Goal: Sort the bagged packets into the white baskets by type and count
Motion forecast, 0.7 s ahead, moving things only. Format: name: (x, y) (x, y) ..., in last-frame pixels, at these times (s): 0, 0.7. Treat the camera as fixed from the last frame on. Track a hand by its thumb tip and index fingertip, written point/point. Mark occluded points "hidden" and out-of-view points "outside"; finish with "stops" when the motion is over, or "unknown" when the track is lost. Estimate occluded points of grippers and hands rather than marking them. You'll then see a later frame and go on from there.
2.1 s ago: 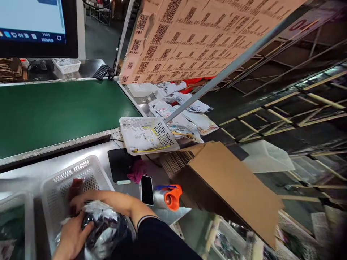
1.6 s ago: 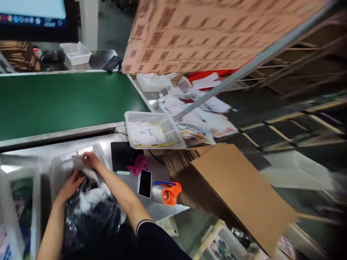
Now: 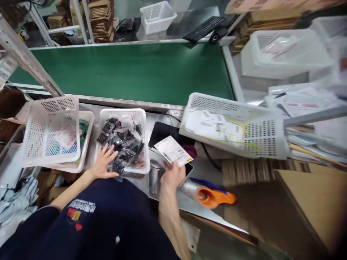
white order slip with yellow mark: (173, 152) (151, 149)
left hand: (118, 171)/(118, 150) (115, 138)/(108, 128)
right hand: (172, 160)/(173, 158) (154, 155)/(154, 154)

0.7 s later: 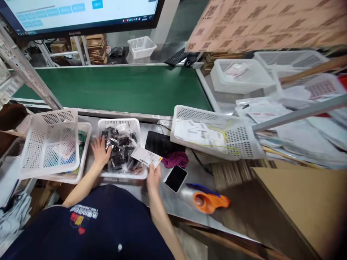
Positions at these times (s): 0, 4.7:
left hand: (112, 148)/(105, 138) (106, 166)/(103, 155)

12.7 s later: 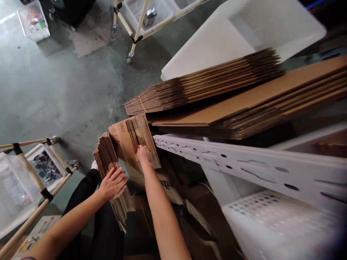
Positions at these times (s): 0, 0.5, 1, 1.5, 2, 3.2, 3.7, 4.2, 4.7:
left hand: (125, 185)/(127, 179) (126, 185)/(127, 179) (128, 188)/(132, 173) unknown
right hand: (140, 149)/(137, 148) (136, 150)/(136, 150) (213, 239)/(206, 227) unknown

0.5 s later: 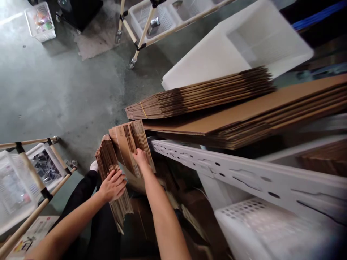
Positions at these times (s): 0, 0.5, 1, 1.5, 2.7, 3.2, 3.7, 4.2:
left hand: (125, 187)/(127, 181) (128, 190)/(132, 175) unknown
right hand: (137, 153)/(137, 153) (209, 239)/(203, 228) unknown

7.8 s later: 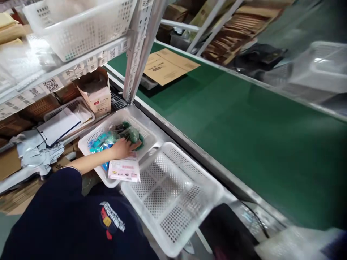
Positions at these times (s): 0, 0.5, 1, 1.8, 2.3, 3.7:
pink and white printed slip: (124, 170) (124, 170) (124, 170) (124, 170) hidden (118, 185)
bunch of bagged green and blue packets: (104, 144) (104, 144) (118, 143) (118, 139) (118, 159) hidden
left hand: (133, 152)/(137, 145) (128, 130)/(125, 126) (128, 153)/(130, 148) (125, 161)/(122, 165) (113, 151)/(112, 146) (126, 182)/(132, 175)

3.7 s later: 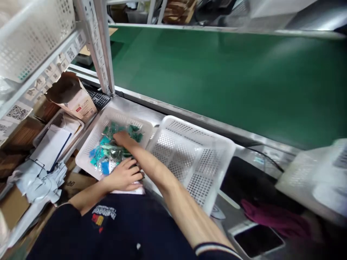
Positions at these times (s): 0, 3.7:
pink and white printed slip: (129, 189) (114, 181)
left hand: (137, 181)/(140, 172) (160, 195)/(156, 178)

